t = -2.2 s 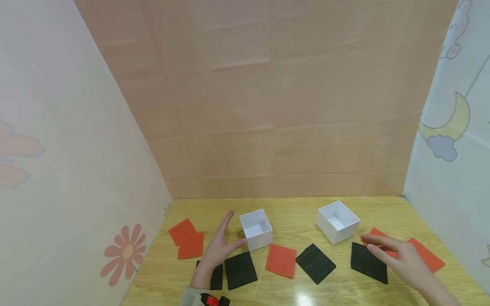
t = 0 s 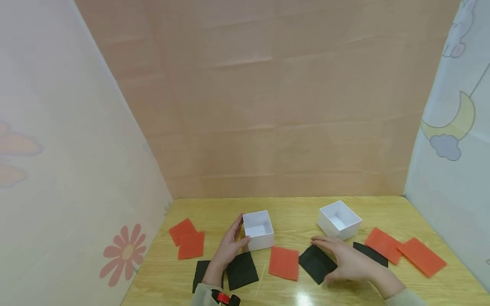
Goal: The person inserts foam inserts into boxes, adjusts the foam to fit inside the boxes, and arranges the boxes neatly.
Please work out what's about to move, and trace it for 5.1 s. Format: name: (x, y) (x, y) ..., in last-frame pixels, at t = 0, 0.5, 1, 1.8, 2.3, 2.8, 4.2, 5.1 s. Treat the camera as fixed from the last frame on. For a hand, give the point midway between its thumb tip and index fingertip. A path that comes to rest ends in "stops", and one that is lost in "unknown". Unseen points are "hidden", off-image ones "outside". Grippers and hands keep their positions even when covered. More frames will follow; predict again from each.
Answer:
white open box: (259, 230) (259, 231) (259, 231) (259, 231) (259, 231) (259, 230) (261, 240) (261, 241)
black foam square: (317, 264) (317, 265) (321, 269) (322, 269) (322, 266) (309, 255) (261, 221) (259, 222)
right hand: (321, 264) (321, 267) (327, 274) (328, 274) (327, 269) (314, 258) (267, 225) (263, 225)

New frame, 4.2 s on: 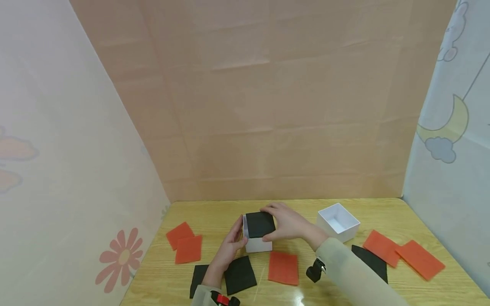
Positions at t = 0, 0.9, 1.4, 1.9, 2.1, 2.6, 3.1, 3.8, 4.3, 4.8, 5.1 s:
right hand: (265, 228) (261, 228) (261, 229) (264, 223) (266, 223) (266, 226) (264, 227) (254, 225) (251, 228) (254, 229) (262, 228)

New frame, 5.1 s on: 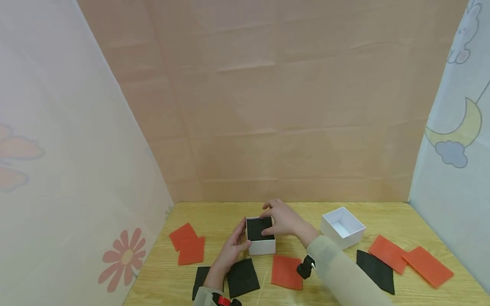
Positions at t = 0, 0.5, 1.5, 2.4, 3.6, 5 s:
right hand: (265, 230) (265, 232) (258, 233) (260, 235) (262, 234) (370, 270)

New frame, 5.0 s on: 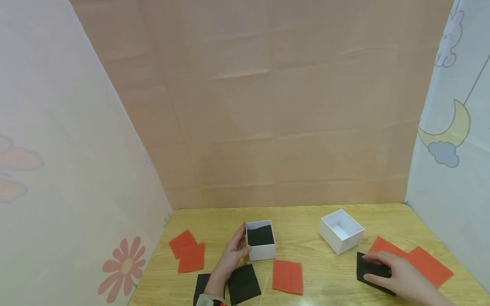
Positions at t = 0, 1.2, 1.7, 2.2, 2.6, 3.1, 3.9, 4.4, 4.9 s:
black foam square: (373, 271) (375, 268) (375, 268) (375, 271) (376, 271) (373, 264) (322, 259) (291, 249) (273, 239)
right hand: (370, 271) (376, 272) (377, 273) (380, 275) (380, 273) (379, 268) (327, 263) (296, 253) (277, 243)

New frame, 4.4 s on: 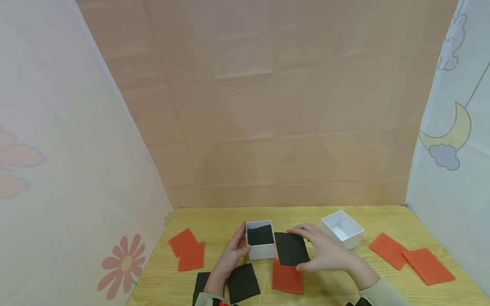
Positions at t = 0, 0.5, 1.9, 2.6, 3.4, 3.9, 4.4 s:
black foam square: (292, 249) (274, 239) (260, 232) stops
right hand: (296, 253) (277, 243) (263, 235) (267, 229) (272, 234) stops

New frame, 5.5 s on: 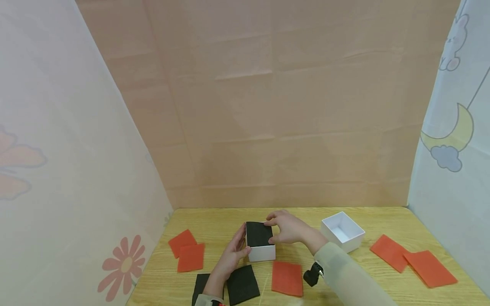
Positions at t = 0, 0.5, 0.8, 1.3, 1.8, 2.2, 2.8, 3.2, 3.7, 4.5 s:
right hand: (271, 236) (257, 235) (255, 237) (255, 238) (255, 239) (256, 239) (262, 238) (263, 239) (261, 240) (269, 239)

